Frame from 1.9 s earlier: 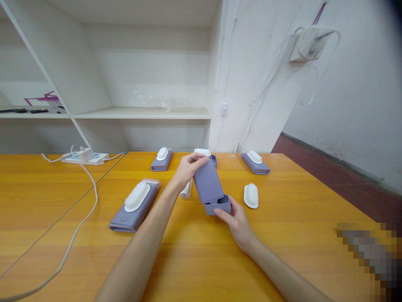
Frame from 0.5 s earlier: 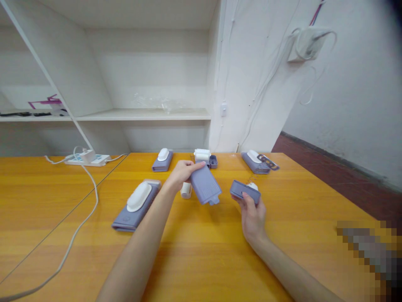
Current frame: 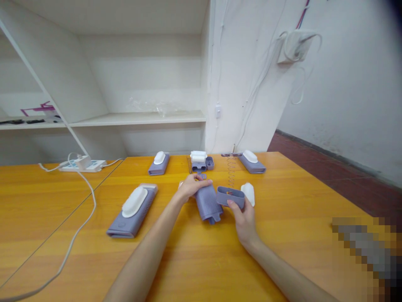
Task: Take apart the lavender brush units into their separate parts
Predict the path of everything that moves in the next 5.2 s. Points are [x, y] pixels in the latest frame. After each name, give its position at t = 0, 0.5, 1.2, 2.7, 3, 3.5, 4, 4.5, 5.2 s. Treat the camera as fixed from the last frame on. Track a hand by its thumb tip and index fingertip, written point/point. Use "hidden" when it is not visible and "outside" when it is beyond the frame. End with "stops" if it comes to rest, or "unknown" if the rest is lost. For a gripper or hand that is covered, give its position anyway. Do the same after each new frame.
lavender end cap: [231, 198] [231, 198] [229, 197] [230, 195] [225, 199] stops
metal coil spring: [231, 174] [230, 176] [229, 174] [182, 147] [197, 174] [200, 175] [201, 174] [204, 178] [205, 175]
lavender slotted plate: [231, 155] [229, 159] [229, 156] [185, 133] [208, 174] [211, 177] [212, 174] [216, 181] [218, 175]
left hand: [213, 182]/[204, 182] [215, 186]/[208, 181] [195, 171]/[192, 166] [180, 163]/[182, 157] [186, 180]/[190, 175] [197, 178]/[192, 178] [197, 176]/[197, 176] [200, 181]/[198, 176] [198, 170]/[191, 179]
right hand: [230, 198]/[229, 193] [231, 197]/[230, 195] [228, 197]/[228, 199] [227, 198]/[232, 185] [220, 203]/[225, 192] [219, 198]/[223, 187] [214, 175]/[210, 166] [216, 175]/[212, 174] [218, 172]/[216, 165]

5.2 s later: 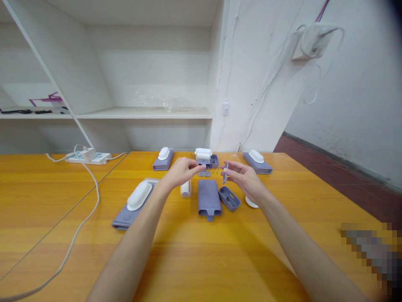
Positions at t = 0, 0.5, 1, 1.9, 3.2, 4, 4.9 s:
metal coil spring: [212, 172] [202, 170] [194, 175] [183, 176] [175, 201] stops
lavender slotted plate: [225, 173] [229, 178] [229, 183] [235, 184] hidden hidden hidden
white oval brush head: [251, 200] [251, 200] [251, 200] [251, 200] [230, 174] [204, 184] [212, 181]
white lint roller in clear cover: [186, 189] [186, 189] [186, 189] [186, 189] [190, 183] [187, 181] [211, 194]
left hand: [205, 167]/[197, 176] [195, 165]/[190, 175] [193, 174]/[187, 177] [181, 177]/[174, 178] [189, 189]/[184, 179] [182, 187]/[183, 177] [202, 195]/[206, 186]
right hand: [226, 170]/[223, 162] [225, 174]/[225, 167] [229, 187]/[223, 177] [234, 188]/[231, 177] [225, 180]/[225, 169] [213, 188]/[203, 176] [219, 184]/[210, 174]

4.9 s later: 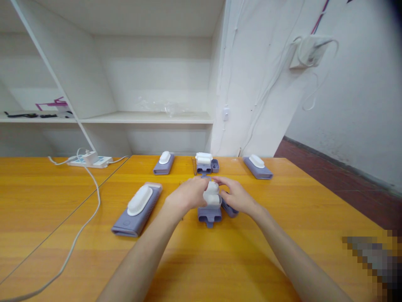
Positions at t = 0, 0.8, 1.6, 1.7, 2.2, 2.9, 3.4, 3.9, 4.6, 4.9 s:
lavender brush body: [210, 211] [210, 211] [210, 212] [209, 212] [208, 214] [205, 213] [232, 195] [265, 190] [282, 200] [279, 200]
white oval brush head: [212, 188] [212, 189] [212, 190] [211, 190] [211, 191] [199, 195] [226, 176] [262, 175] [280, 185] [278, 184]
white lint roller in clear cover: [211, 200] [210, 201] [210, 201] [210, 201] [210, 203] [206, 202] [236, 185] [271, 183] [290, 196] [288, 194]
left hand: [202, 201]/[206, 191] [213, 182]/[211, 177] [210, 187]/[211, 184] [210, 187]/[210, 184] [213, 181]/[209, 187] [212, 180]/[203, 193] [201, 164]/[199, 172] [202, 175]/[197, 178] [200, 185]/[193, 190] [203, 186]/[198, 189]
right hand: [219, 190]/[211, 179] [222, 214]/[222, 203] [209, 221]/[217, 215] [207, 221]/[217, 213] [206, 221]/[217, 204] [205, 222]/[217, 194] [232, 202]/[248, 179] [264, 194]/[284, 178] [281, 207]/[303, 192] [266, 202]/[272, 187]

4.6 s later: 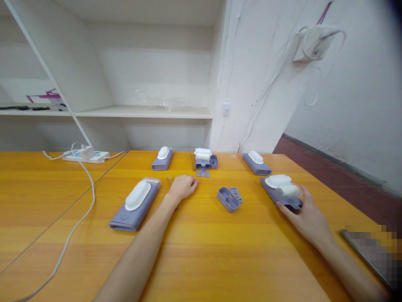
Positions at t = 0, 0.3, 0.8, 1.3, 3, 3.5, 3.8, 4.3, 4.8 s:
lavender end cap: [227, 199] [227, 199] [232, 202] [252, 191] [325, 183] [315, 190] [300, 194] stops
metal coil spring: [171, 185] [171, 185] [171, 185] [171, 185] hidden [181, 202] [181, 202] [220, 214] [244, 186]
left hand: [198, 181]/[192, 186] [201, 181]/[197, 185] [208, 189]/[202, 193] [207, 189]/[201, 193] unknown
right hand: [279, 203]/[301, 187] [265, 198]/[272, 183] [233, 206]/[229, 199] [252, 192]/[254, 187] [317, 185]/[338, 182] [309, 188]/[323, 187] [301, 188]/[304, 190] [246, 198]/[245, 191] [250, 196]/[248, 188]

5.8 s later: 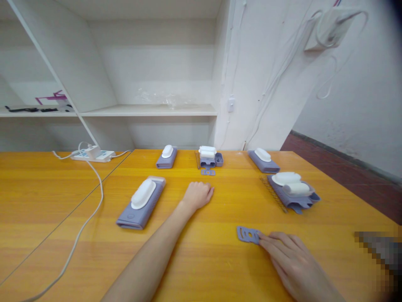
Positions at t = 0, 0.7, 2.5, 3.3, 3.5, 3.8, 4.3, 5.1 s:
lavender slotted plate: [249, 235] hidden [305, 220] stops
lavender brush unit with white brush head: [264, 160] [264, 160] [261, 158] [226, 188] [222, 194] [219, 199] [222, 216] [216, 205]
white lint roller in clear cover: hidden hidden hidden [210, 175] [205, 182] [198, 191] [212, 197] [237, 208]
left hand: [214, 189]/[207, 192] [214, 188]/[207, 191] [213, 188]/[207, 191] [206, 180]/[205, 178] [210, 187]/[206, 177] [208, 215]/[200, 184] [220, 240]/[213, 204] [210, 222]/[204, 193]

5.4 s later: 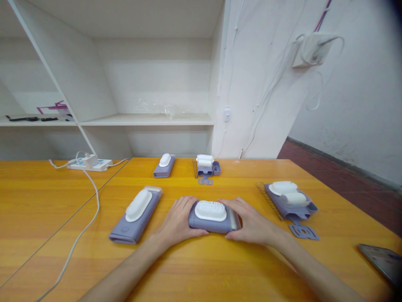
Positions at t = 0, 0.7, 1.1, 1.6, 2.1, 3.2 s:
lavender brush unit with white brush head: [212, 216] [207, 211] [206, 215] [204, 212] [200, 205] [209, 213]
white lint roller in clear cover: [234, 219] [230, 209] [232, 216] [234, 211] [236, 206] [235, 201]
left hand: [207, 235]/[201, 203] [202, 227]/[195, 197] [201, 231]/[195, 198] [202, 227]/[193, 196] [198, 220]/[188, 194] [201, 225]/[195, 206]
right hand: [231, 237]/[220, 201] [227, 226]/[228, 192] [225, 231]/[228, 208] [226, 227]/[235, 206] [239, 215]/[237, 193] [217, 226]/[223, 200]

